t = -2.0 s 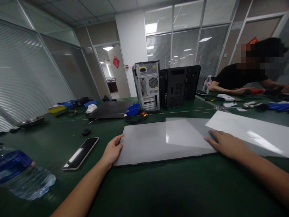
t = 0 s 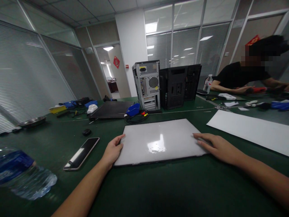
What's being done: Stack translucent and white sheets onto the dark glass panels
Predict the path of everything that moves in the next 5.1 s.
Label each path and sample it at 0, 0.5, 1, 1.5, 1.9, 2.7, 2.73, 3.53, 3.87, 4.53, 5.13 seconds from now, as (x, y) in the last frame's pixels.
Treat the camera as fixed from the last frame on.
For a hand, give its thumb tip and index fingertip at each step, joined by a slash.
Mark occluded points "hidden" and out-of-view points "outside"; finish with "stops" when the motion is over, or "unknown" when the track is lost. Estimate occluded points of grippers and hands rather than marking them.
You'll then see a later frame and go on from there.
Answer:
white sheet: (254, 130) (254, 130) (253, 130) (234, 135) (206, 138) (164, 141) stops
glossy translucent sheet: hidden hidden hidden (256, 128) (256, 128) (256, 128) (256, 128) (259, 131) (252, 133) (223, 137) (178, 145)
right hand: (200, 142)/(194, 135) (217, 131)/(217, 122) (231, 131)/(232, 133) (207, 138)/(202, 134) (206, 140)/(208, 136) (198, 149)/(194, 139) (197, 149)/(194, 139) (222, 132)/(227, 125) (221, 132)/(222, 128) (199, 140)/(195, 130) (203, 134)/(201, 130)

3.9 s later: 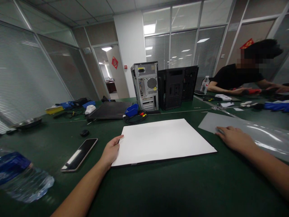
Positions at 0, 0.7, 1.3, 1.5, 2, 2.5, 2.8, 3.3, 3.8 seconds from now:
glossy translucent sheet: (246, 133) (218, 136) (176, 144) (171, 146) (164, 144) (164, 142) (162, 141) (162, 140) (165, 139)
right hand: (217, 132)/(218, 128) (196, 140)/(193, 130) (200, 134)/(199, 130) (199, 138)/(199, 134) (192, 145)/(192, 141) (189, 150)/(186, 135) (189, 157)/(181, 142) (186, 155)/(179, 142) (186, 163)/(176, 145)

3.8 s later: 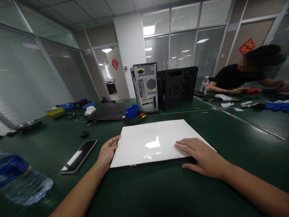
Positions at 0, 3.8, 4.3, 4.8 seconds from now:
glossy translucent sheet: (160, 142) hidden (249, 129) (229, 131)
left hand: (120, 146)/(121, 136) (122, 140)/(126, 136) (125, 141)/(127, 139) (126, 141)/(125, 143)

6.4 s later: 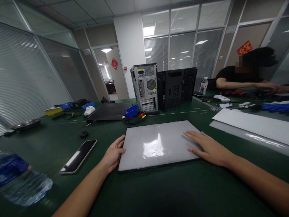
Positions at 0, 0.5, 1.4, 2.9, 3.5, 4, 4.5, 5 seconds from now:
dark glass display panel: (166, 145) (166, 145) (165, 145) (163, 164) hidden hidden hidden hidden
glossy translucent sheet: (251, 136) (251, 136) (251, 136) (251, 136) (251, 136) (259, 133) (237, 136) (212, 139)
white sheet: (254, 124) (254, 124) (259, 127) (167, 143) stops
right hand: (192, 149)/(186, 133) (199, 136)/(202, 125) (224, 131)/(235, 127) (199, 140)/(198, 136) (196, 142)/(195, 137) (216, 132)/(218, 125) unknown

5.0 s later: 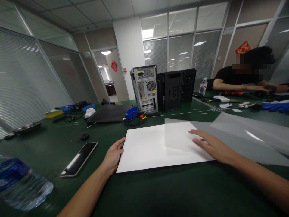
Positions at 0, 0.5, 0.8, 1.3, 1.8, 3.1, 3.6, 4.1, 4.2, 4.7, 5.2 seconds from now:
glossy translucent sheet: (212, 140) (193, 140) (187, 141) (175, 141) (168, 143) (146, 147) (146, 147) (146, 147) (146, 147) (146, 147) hidden
matte translucent sheet: (257, 130) (257, 130) (257, 130) (257, 130) (257, 130) (262, 134) (256, 136) (205, 137) (202, 139) (197, 140) (170, 144)
right hand: (194, 140)/(191, 131) (199, 137)/(199, 131) (199, 140)/(199, 134) (198, 140)/(196, 133) (194, 146)/(191, 138) (228, 132)/(234, 128) (225, 130)/(226, 127) (190, 148)/(183, 140) (188, 156)/(179, 146) (211, 134)/(220, 131) (200, 139)/(199, 134)

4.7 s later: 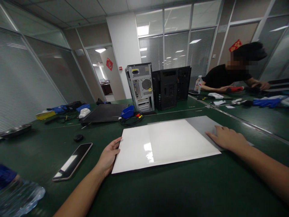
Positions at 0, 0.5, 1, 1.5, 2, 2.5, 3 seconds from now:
matte translucent sheet: (192, 137) (165, 142) (162, 143) (162, 143) (162, 144) (161, 145) (162, 142)
right hand: (205, 131)/(214, 128) (195, 136)/(194, 131) (192, 140)/(192, 135) (193, 140)/(193, 133) (194, 140)/(195, 132) (191, 153)/(183, 137) (181, 159)/(175, 156)

